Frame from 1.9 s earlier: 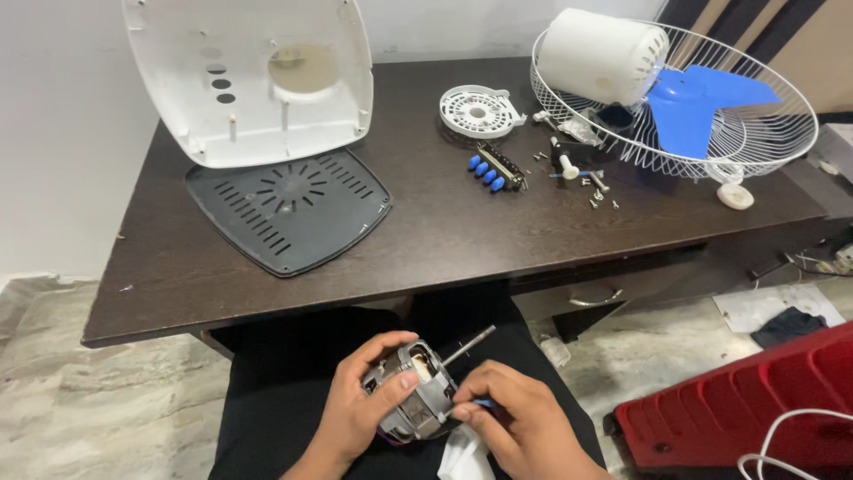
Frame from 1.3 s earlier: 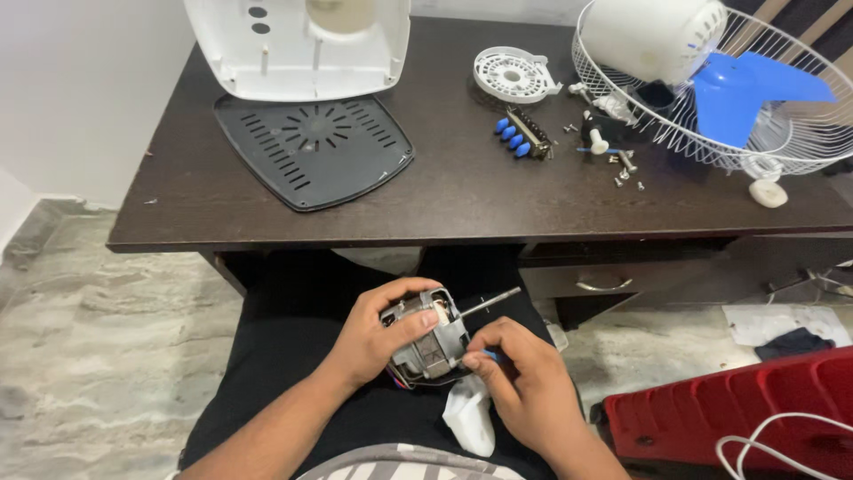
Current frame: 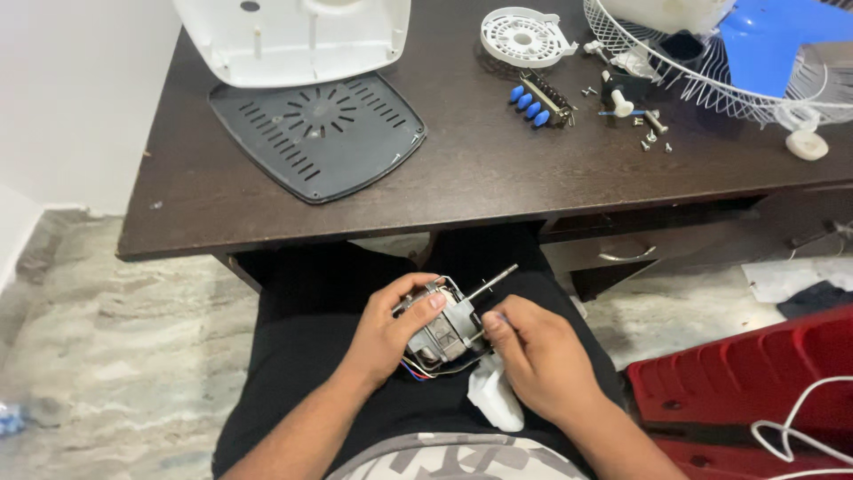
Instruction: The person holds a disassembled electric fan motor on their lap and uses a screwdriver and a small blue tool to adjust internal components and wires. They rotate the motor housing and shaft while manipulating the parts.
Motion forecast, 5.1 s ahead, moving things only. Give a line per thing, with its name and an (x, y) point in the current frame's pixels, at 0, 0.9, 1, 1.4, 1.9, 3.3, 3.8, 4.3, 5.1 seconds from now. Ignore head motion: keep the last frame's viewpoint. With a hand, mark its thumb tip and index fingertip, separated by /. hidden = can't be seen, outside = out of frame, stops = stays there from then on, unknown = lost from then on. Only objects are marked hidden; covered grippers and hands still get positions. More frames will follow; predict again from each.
metal fan motor with shaft and white bracket: (440, 328) (442, 325) (440, 323) (437, 324) (440, 328) (436, 321) (437, 317) (438, 334) (488, 402)
small blue screwdriver: (480, 333) (504, 327) (503, 326) (510, 319) (514, 324) (506, 323) (508, 314) hidden hidden
left hand: (440, 301)/(447, 289) (439, 294)/(448, 284) (438, 295)/(446, 285) (435, 297)/(444, 286) (436, 299)/(445, 287) (431, 295)/(442, 285) (432, 291)/(442, 281) (417, 290)/(442, 291) (436, 375)/(437, 354)
right hand: (486, 319)/(495, 329) (490, 330)/(488, 326) (488, 335)/(490, 327) (484, 330)/(489, 329) (486, 330)/(490, 328) (478, 336)/(483, 329) (480, 327)/(487, 325) (486, 329)/(482, 318) (507, 389)/(509, 375)

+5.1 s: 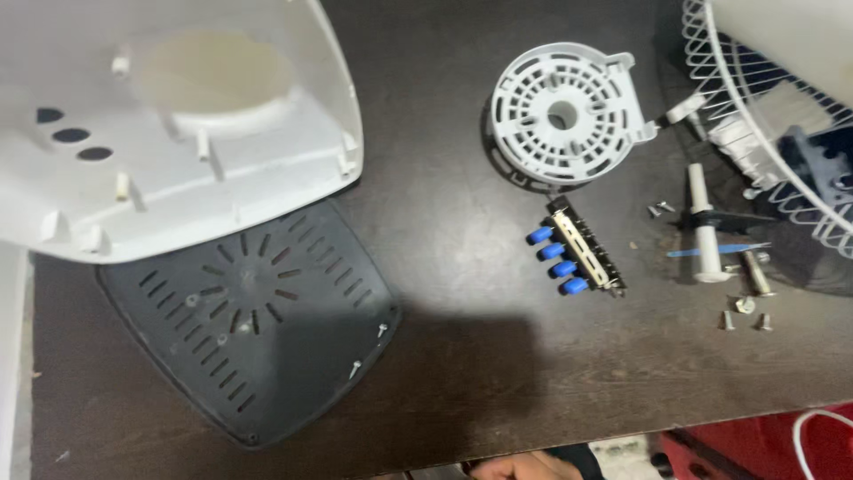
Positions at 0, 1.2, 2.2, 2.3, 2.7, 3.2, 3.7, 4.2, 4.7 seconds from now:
metal fan motor with shaft and white bracket: (469, 468) (436, 411) (432, 415) (431, 413) (433, 411) (427, 408) stops
left hand: (420, 440)/(424, 416) (440, 402)/(442, 368) (439, 394)/(437, 377) (439, 390)/(437, 374) (438, 387)/(438, 372) (435, 386)/(434, 370) stops
right hand: (475, 466)/(478, 451) (476, 418)/(480, 411) (471, 400)/(486, 407) (476, 402)/(480, 405) (478, 388)/(484, 401) (470, 396)/(474, 404) (465, 401)/(465, 403) stops

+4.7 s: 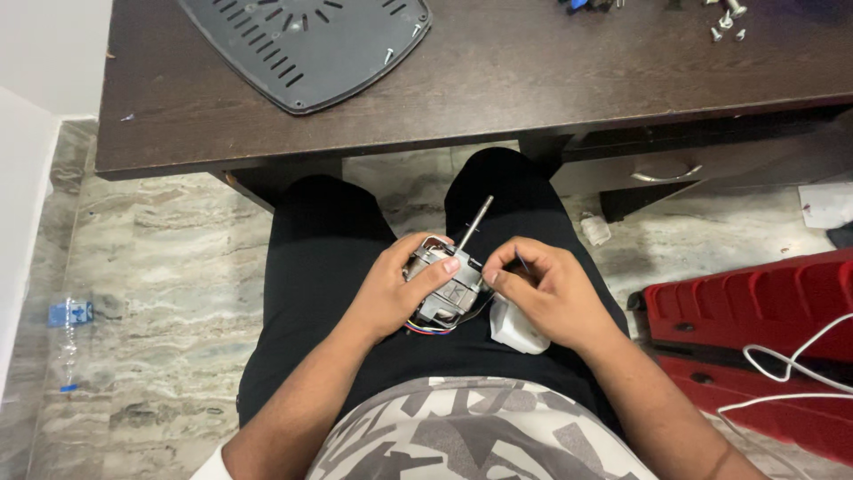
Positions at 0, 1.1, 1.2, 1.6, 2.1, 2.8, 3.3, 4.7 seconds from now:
right hand: (489, 274)/(492, 279) (492, 276)/(492, 277) (490, 277)/(495, 280) (490, 275)/(493, 278) (484, 274)/(503, 286) (505, 267)/(500, 279) (514, 267)/(504, 284) (502, 268)/(496, 285)

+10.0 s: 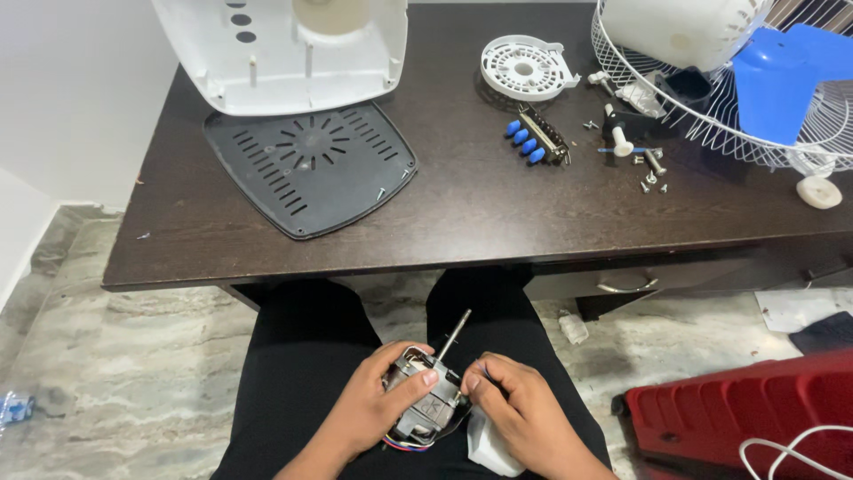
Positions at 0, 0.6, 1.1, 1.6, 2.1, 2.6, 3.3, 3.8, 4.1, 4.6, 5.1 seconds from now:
metal fan motor with shaft and white bracket: (422, 399) (424, 400) (425, 399) (421, 397) (425, 397) (421, 399) (422, 401) (433, 403) (434, 406) (434, 421) (431, 419)
small blue screwdriver: (484, 372) (488, 374) (487, 376) (483, 373) (511, 347) (493, 393) (472, 407) (479, 434) (479, 435) (492, 460) (480, 453)
left hand: (432, 377)/(430, 358) (432, 378)/(429, 358) (430, 379)/(429, 358) (430, 378)/(428, 359) (432, 386)/(430, 355) (430, 420)/(430, 341) (432, 421)/(437, 359) (446, 454)/(432, 340) (451, 454)/(436, 349) (452, 471)/(435, 352) (443, 469)/(434, 341)
right hand: (471, 377)/(473, 393) (473, 377)/(470, 393) (474, 382)/(473, 395) (471, 379)/(467, 392) (513, 355)/(486, 362) (492, 403)/(494, 355) (472, 422)/(468, 380) (530, 467)/(496, 431) (536, 479)/(501, 433) (523, 471)/(500, 452) (511, 474)/(490, 451)

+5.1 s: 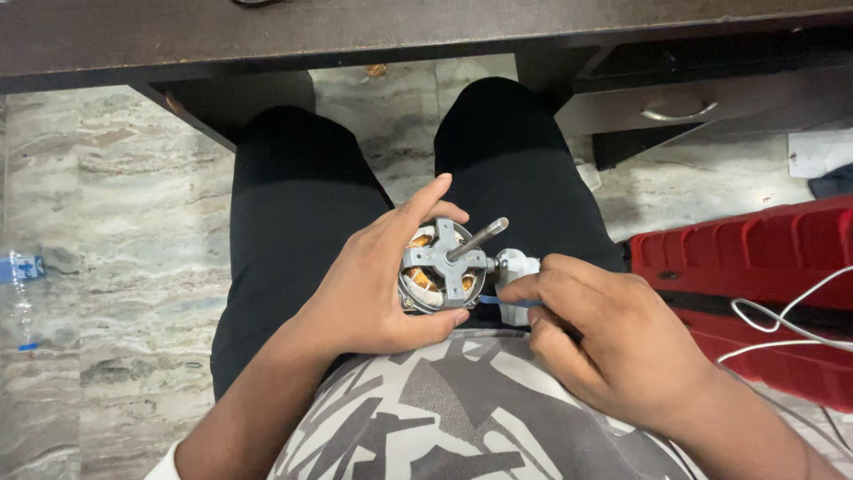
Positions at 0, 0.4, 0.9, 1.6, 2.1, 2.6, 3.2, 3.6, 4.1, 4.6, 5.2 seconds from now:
small blue screwdriver: (501, 301) (493, 295) (485, 290) (482, 293) (486, 293) (484, 295) (490, 287) (485, 291) (490, 284) (481, 285) (494, 274)
left hand: (457, 321)/(445, 175) (447, 317)/(441, 179) (448, 311)/(446, 186) (446, 313)/(443, 196) (445, 314)/(445, 197) (447, 313)/(444, 198) (452, 308)/(447, 203) (450, 306)/(446, 206) stops
right hand: (538, 322)/(513, 299) (529, 317)/(506, 293) (505, 299)/(502, 286) (510, 314)/(502, 289) (514, 294)/(510, 282) (524, 306)/(515, 286) (512, 298)/(511, 284) (509, 304)/(512, 288) (508, 300)/(503, 277) (506, 306)/(495, 282) (500, 303)/(488, 267)

